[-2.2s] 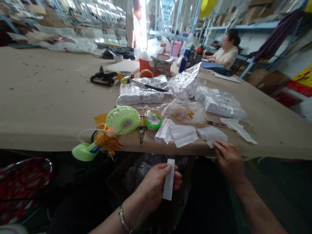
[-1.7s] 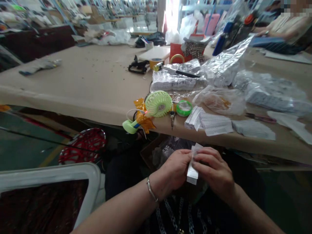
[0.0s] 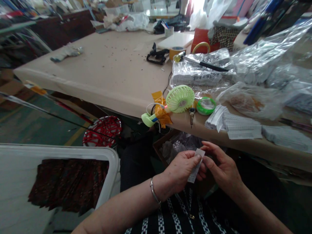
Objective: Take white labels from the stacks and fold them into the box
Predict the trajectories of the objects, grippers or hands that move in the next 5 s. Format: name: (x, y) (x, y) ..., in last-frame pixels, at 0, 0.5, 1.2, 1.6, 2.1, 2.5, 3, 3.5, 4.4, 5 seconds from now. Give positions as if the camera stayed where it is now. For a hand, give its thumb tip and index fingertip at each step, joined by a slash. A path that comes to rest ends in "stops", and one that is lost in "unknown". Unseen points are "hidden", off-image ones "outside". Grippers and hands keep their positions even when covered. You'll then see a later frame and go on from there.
white printed labels: (196, 166) (196, 153) (190, 134) (191, 133) (191, 131) hidden hidden hidden hidden hidden
white printed labels: hidden hidden hidden hidden hidden hidden hidden hidden (212, 150) (219, 153)
left hand: (208, 156)/(206, 163) (202, 151)/(202, 164) (188, 132)/(191, 135) (188, 130)/(191, 134) (188, 128)/(191, 132) (184, 135)/(188, 135) (185, 141)/(188, 142) (199, 147)/(201, 151) (218, 144)/(217, 147) (224, 145)/(228, 148)
right hand: (204, 157)/(202, 144) (198, 150)/(197, 153) (192, 132)/(192, 134) (192, 130)/(191, 132) (193, 128)/(192, 131) (205, 130)/(202, 130) (228, 117)/(227, 118) (222, 131)/(218, 129) (244, 140)/(239, 137) (244, 146)/(241, 144)

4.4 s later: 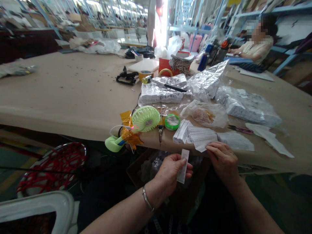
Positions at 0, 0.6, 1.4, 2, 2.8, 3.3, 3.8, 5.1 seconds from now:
white printed labels: (183, 166) (189, 168) (189, 175) (187, 177) (179, 176) (180, 188) (173, 200) (168, 200)
left hand: (188, 159)/(187, 162) (192, 159)/(195, 161) (194, 163)/(196, 166) (190, 166)/(191, 169) (184, 164)/(183, 169) (186, 173)/(189, 179) (180, 183)/(182, 187) (177, 188)/(178, 196)
right hand: (208, 150)/(204, 148) (207, 157)/(204, 156) (207, 168)/(205, 158) (244, 156)/(242, 152) (184, 188)/(176, 188) (184, 171)/(187, 173) (176, 179)/(181, 183) (174, 182)/(171, 170)

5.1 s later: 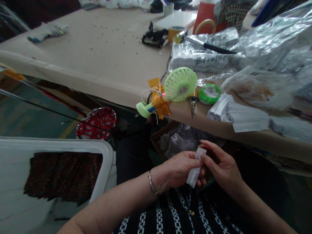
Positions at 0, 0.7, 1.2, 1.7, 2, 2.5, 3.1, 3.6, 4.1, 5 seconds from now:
white printed labels: (196, 168) (196, 175) (197, 178) (189, 159) (187, 159) (187, 159) (186, 159) (186, 157) (187, 137) (191, 123)
left hand: (210, 160)/(208, 167) (211, 167)/(208, 174) (214, 171)/(211, 178) (202, 152)/(198, 158) (200, 151)/(199, 157) (200, 149)/(198, 157) (198, 150)/(197, 158) (197, 148)/(195, 157) unknown
right hand: (202, 154)/(200, 143) (203, 163)/(199, 150) (201, 173)/(199, 167) (196, 152)/(192, 139) (194, 150)/(189, 140) (193, 148)/(189, 138) (192, 148)/(187, 140) (192, 144)/(191, 142) (190, 135)/(191, 138) (193, 121)/(193, 123)

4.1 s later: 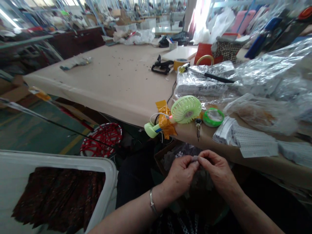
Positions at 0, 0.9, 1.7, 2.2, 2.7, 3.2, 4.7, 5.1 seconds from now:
white printed labels: (195, 160) (198, 145) hidden hidden hidden hidden hidden hidden
white printed labels: hidden hidden hidden hidden hidden (220, 159) (233, 178) (227, 180)
right hand: (197, 158)/(199, 161) (200, 144)/(200, 146) (218, 138)/(213, 134) (238, 137)/(238, 134) (232, 146)/(225, 143) (229, 173)/(222, 171) (242, 181)/(236, 177) (295, 172)/(304, 159)

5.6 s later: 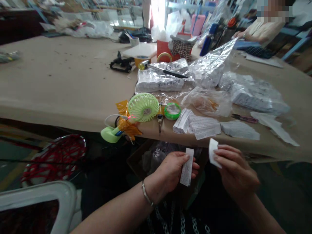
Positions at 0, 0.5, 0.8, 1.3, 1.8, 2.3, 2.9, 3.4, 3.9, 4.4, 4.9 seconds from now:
white printed labels: (187, 167) (180, 165) (179, 167) (182, 179) (176, 187) (174, 187) (170, 204) (169, 202) (164, 192) (160, 156) (160, 143)
left hand: (190, 156)/(194, 160) (187, 154)/(185, 158) (188, 156)/(187, 160) (188, 167)/(192, 172) (183, 180)/(186, 187) (181, 178)/(184, 190) (178, 193)/(182, 202) (176, 190)/(179, 200) (170, 182)/(175, 192) (159, 155)/(163, 157) (157, 142)/(161, 145)
right hand: (217, 161)/(213, 159) (184, 175)/(178, 176) (186, 177)/(180, 172) (184, 162)/(185, 163) (182, 183)/(173, 168) (176, 178)/(171, 165) (177, 191)/(171, 179) (176, 189)/(171, 176) (167, 176)/(170, 178) (163, 152)/(164, 156) (161, 141)/(161, 143)

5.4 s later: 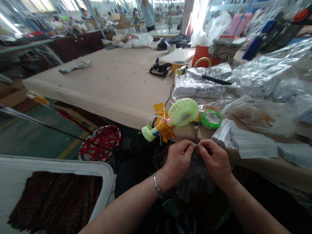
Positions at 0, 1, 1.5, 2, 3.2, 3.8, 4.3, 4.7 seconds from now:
white printed labels: hidden hidden (230, 143) (221, 170) (230, 181) (232, 185) (223, 181) (223, 185)
left hand: (194, 146)/(197, 150) (189, 157)/(193, 158) (223, 157)/(227, 165) (229, 158)/(231, 162) (238, 170)/(242, 175) (237, 173)/(241, 176) (232, 167)/(228, 172) (228, 171)/(234, 177)
right hand: (199, 146)/(198, 148) (225, 150)/(226, 141) (232, 158)/(229, 155) (251, 164)/(251, 152) (288, 178)/(305, 163) (295, 185)/(294, 181) (227, 190)/(220, 188) (238, 188)/(238, 173)

